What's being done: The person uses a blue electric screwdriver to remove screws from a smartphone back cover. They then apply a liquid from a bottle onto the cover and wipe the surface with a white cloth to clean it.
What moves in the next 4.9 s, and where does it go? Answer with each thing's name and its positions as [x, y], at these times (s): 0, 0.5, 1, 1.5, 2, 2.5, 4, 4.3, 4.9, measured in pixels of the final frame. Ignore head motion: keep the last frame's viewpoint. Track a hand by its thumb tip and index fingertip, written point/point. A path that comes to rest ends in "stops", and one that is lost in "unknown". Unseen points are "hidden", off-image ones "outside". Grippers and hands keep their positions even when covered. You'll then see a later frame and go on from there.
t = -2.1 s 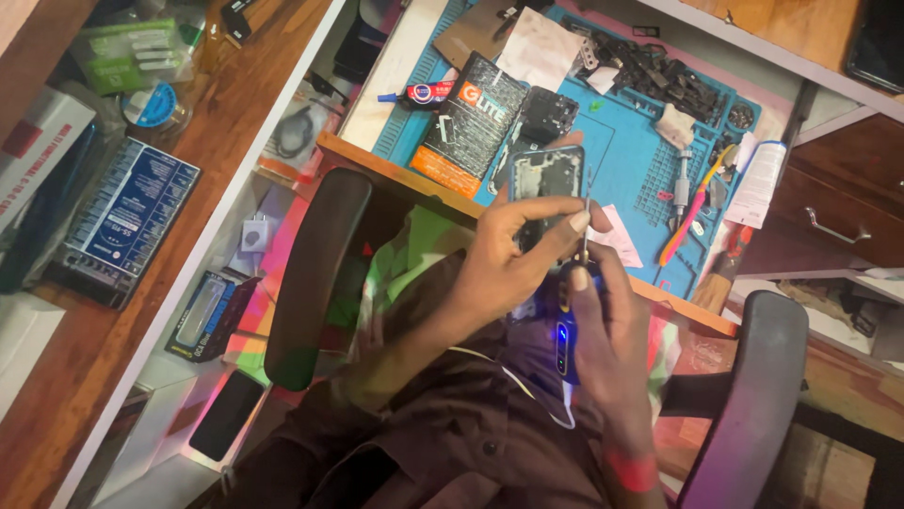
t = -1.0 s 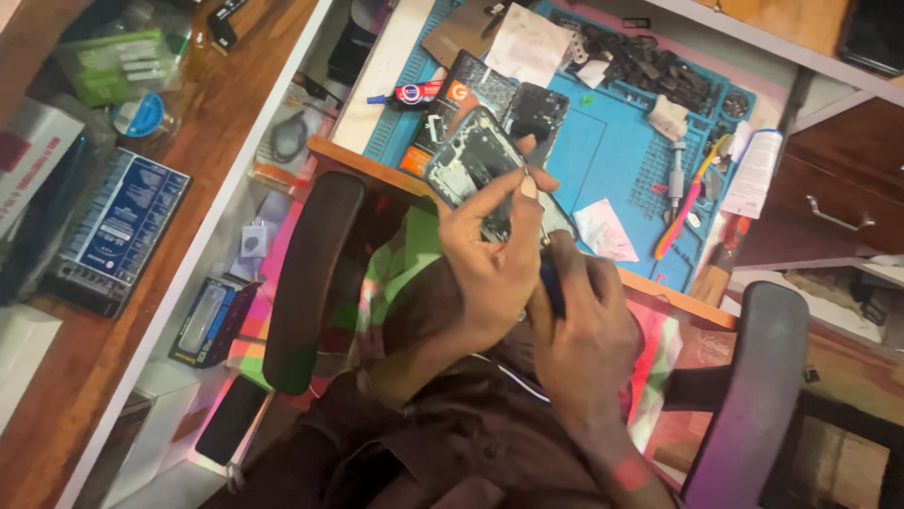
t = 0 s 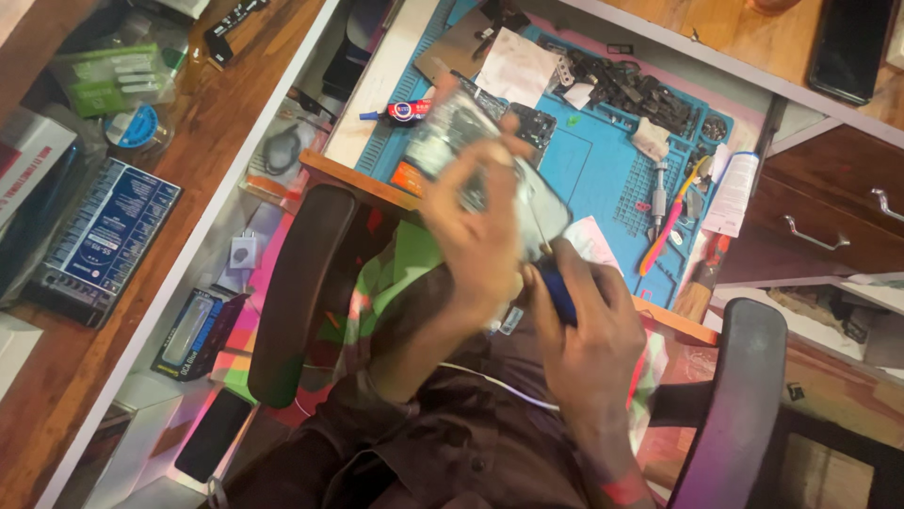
opened smartphone frame: [492, 173] [401, 165] [538, 260] [565, 276] [563, 261] [568, 270] [578, 249] [562, 285] [539, 270]
blue electric screwdriver: [558, 290] [654, 196] outside outside outside outside outside stops
white charging cable: [494, 382] [473, 319] [474, 211] [479, 199] [477, 200] [472, 202] [501, 156] [501, 156] [496, 199]
left hand: [506, 154]/[523, 157] [351, 120]/[390, 85] [569, 254]/[587, 268] [589, 271]/[593, 285] [570, 267]/[583, 273] [608, 277]/[612, 268] [618, 210]/[616, 149] [597, 244]/[594, 188] [576, 240]/[571, 179]
right hand: [536, 278]/[566, 242] [675, 190]/[711, 124] outside outside outside outside [804, 156]/[833, 139] outside outside

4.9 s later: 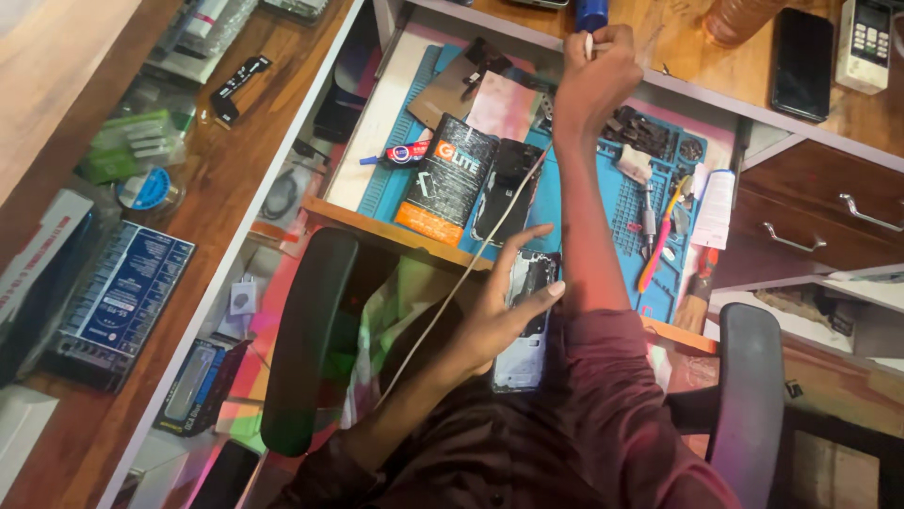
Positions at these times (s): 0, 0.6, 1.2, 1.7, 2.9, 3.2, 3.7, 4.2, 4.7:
opened smartphone frame: [525, 321] [528, 325] [532, 333] [515, 315] [473, 301] [470, 301] [471, 304] [398, 313] [210, 335]
white charging cable: [477, 257] [608, 285] [610, 310] [598, 329] [473, 392] [466, 375] [466, 384] [461, 392] [434, 363]
black smartphone: [802, 64] [802, 64] [789, 101] [768, 122] [461, 196] [466, 197] [469, 200] [478, 211] [401, 142]
left hand: [558, 290]/[548, 230] [559, 297]/[560, 238] [559, 290]/[570, 249] [532, 259]/[558, 246] [456, 182]/[463, 180] [466, 187]/[472, 190] [473, 191]/[480, 191] [490, 217]/[500, 215] [253, 377]/[324, 284]
right hand: [583, 33]/[591, 39] [697, 149]/[815, 99] [770, 134]/[805, 143] [761, 157]/[740, 175] [517, 301]/[497, 296] [516, 298]/[492, 299] [509, 296]/[489, 316] [509, 304]/[499, 295] [447, 251]/[433, 211]

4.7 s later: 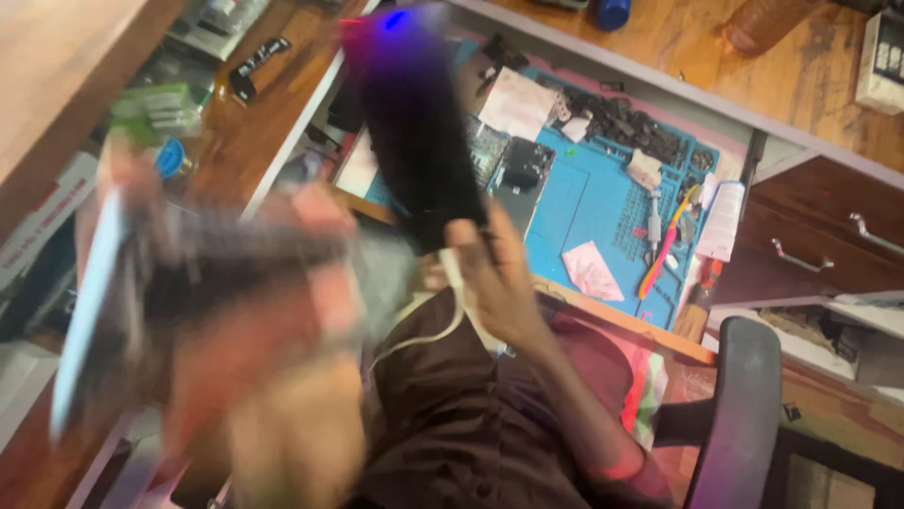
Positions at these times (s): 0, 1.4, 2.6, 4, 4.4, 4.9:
opened smartphone frame: [240, 269] [520, 275] [535, 232] [541, 219] [545, 224] [547, 226]
white charging cable: [438, 334] [206, 378] stops
black smartphone: [414, 130] hidden outside hidden hidden hidden
small crumpled white cloth: [644, 170] hidden [582, 195] [590, 201] [591, 212] [596, 215]
clear plastic bottle of liquid: [767, 23] [767, 23] [767, 23] [747, 132] [683, 170] [704, 168]
left hand: [277, 306]/[341, 236] [510, 243]/[529, 209] [569, 188]/[581, 198] [572, 206]/[572, 202] [583, 220]/[577, 213] [583, 223]/[577, 220]
right hand: [454, 231]/[442, 195] [569, 184]/[577, 167] [594, 183]/[592, 186] [692, 131]/[724, 108] [645, 169]/[678, 151] [685, 156]/[705, 164]

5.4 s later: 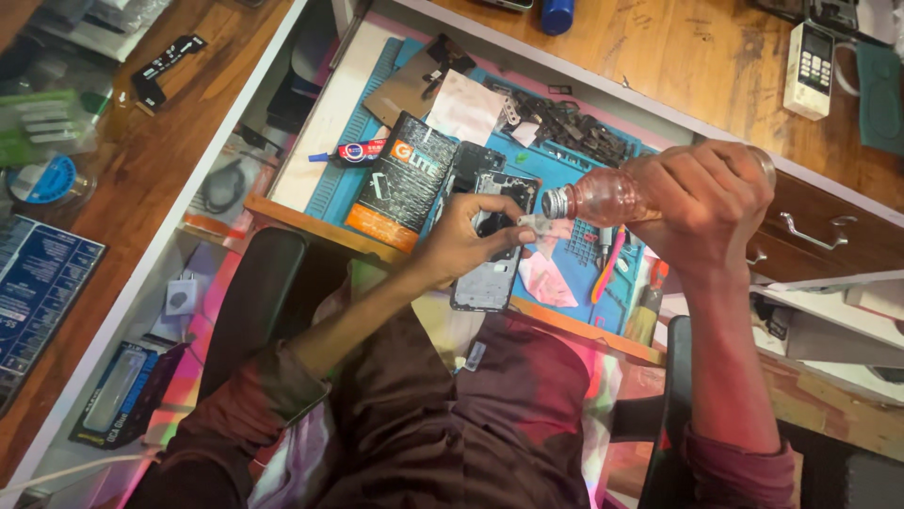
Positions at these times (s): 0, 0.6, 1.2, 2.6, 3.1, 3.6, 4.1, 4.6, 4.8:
opened smartphone frame: [494, 243] [491, 237] [492, 235] [490, 238] [486, 232] stops
small crumpled white cloth: [542, 229] [535, 221] [537, 221] [539, 223] [532, 217] [531, 216] [540, 209] stops
clear plastic bottle of liquid: [643, 191] [649, 190] [637, 191] [627, 194] [614, 195] [614, 192] [624, 168] [727, 32] [640, 105]
left hand: [532, 238]/[524, 232] [526, 230]/[519, 229] [527, 232]/[520, 228] [527, 232]/[525, 228] [522, 224]/[521, 220] [521, 222]/[520, 221] [523, 221]/[522, 213] stops
right hand: [627, 172]/[646, 180] [630, 170]/[644, 183] [618, 174]/[630, 180] [595, 183]/[623, 182] [565, 194]/[613, 182] [582, 187]/[618, 179] [588, 173]/[618, 149] [722, 8]/outside [722, 34]/[840, 16]

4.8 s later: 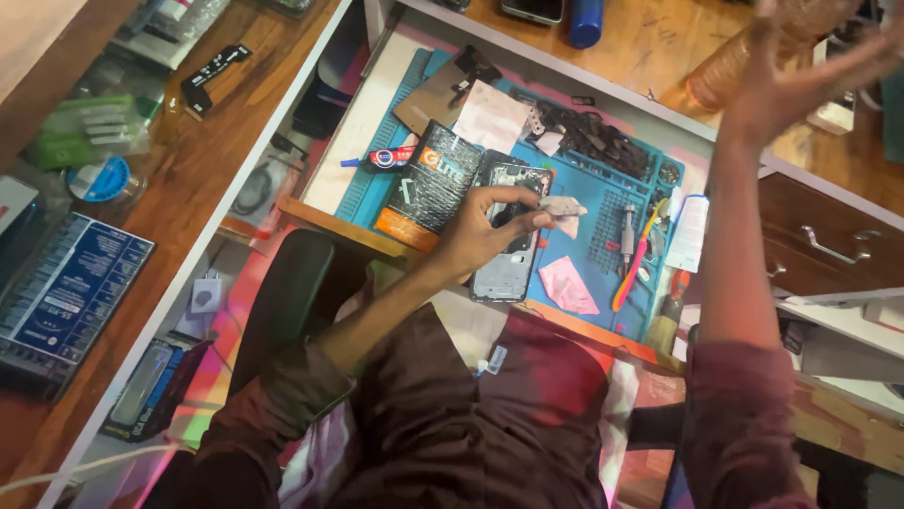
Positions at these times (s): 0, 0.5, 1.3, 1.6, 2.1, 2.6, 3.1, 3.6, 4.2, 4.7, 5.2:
opened smartphone frame: [511, 235] [515, 249] [507, 253] [506, 259] [514, 250] [514, 253] [521, 260] [508, 255] [499, 248] stops
small crumpled white cloth: [562, 212] [616, 194] [497, 282] [509, 279] [498, 291] [498, 287] [497, 282] hidden hidden hidden hidden
left hand: [546, 220]/[546, 214] [535, 220]/[543, 195] [473, 194]/[530, 193] [465, 196]/[489, 163] [470, 185]/[533, 170] [478, 189]/[539, 177] [490, 194]/[548, 184] [483, 192]/[537, 186] [462, 186]/[517, 175] [461, 186]/[517, 168] [454, 189]/[515, 166]
right hand: [757, 40]/[883, 24] [630, 205]/[622, 202] [515, 299]/[500, 277] [519, 294]/[509, 265] [506, 300]/[505, 279] [504, 319]/[489, 299] [511, 302]/[495, 289] [512, 302]/[491, 296] [524, 316]/[498, 308] [518, 311]/[496, 301] [504, 303]/[497, 287]

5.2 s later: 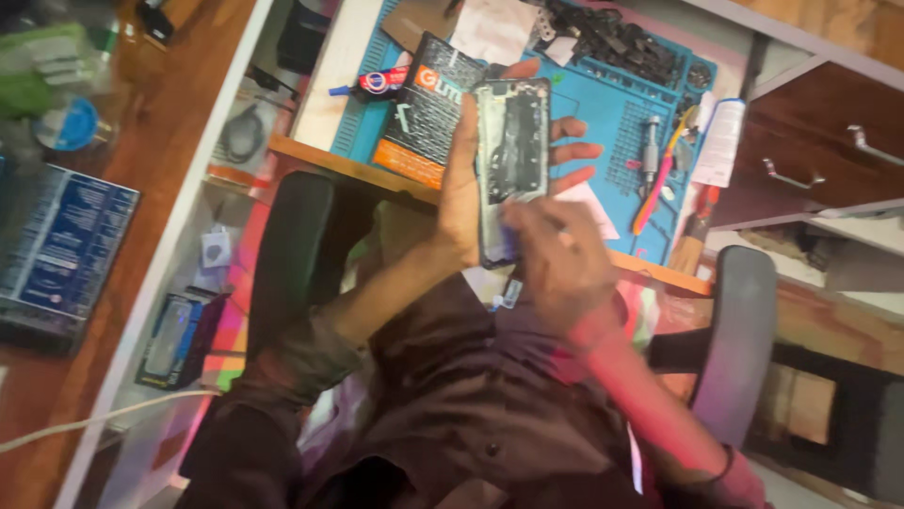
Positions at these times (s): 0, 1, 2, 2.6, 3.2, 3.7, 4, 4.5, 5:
opened smartphone frame: [514, 170] [495, 162] [482, 158] [479, 154] [471, 153] [477, 147] [506, 177] [515, 180] [489, 169]
small crumpled white cloth: hidden [547, 192] [535, 227] [513, 251] [491, 275] [531, 198] [537, 204] [547, 214] [546, 240]
left hand: [456, 100]/[530, 67] [421, 119]/[490, 73] [421, 114]/[490, 75] [405, 103]/[464, 56] [398, 104]/[459, 58] [403, 101]/[464, 51] [442, 122]/[509, 81] [458, 134]/[525, 91] [422, 112]/[489, 67]
right hand: [518, 235]/[510, 217] [555, 195]/[553, 177] [555, 230]/[546, 214] [543, 248]/[530, 233] [520, 241]/[506, 235] [543, 206]/[543, 189] [548, 192]/[553, 175] [550, 227]/[557, 209] [549, 237]/[550, 213]

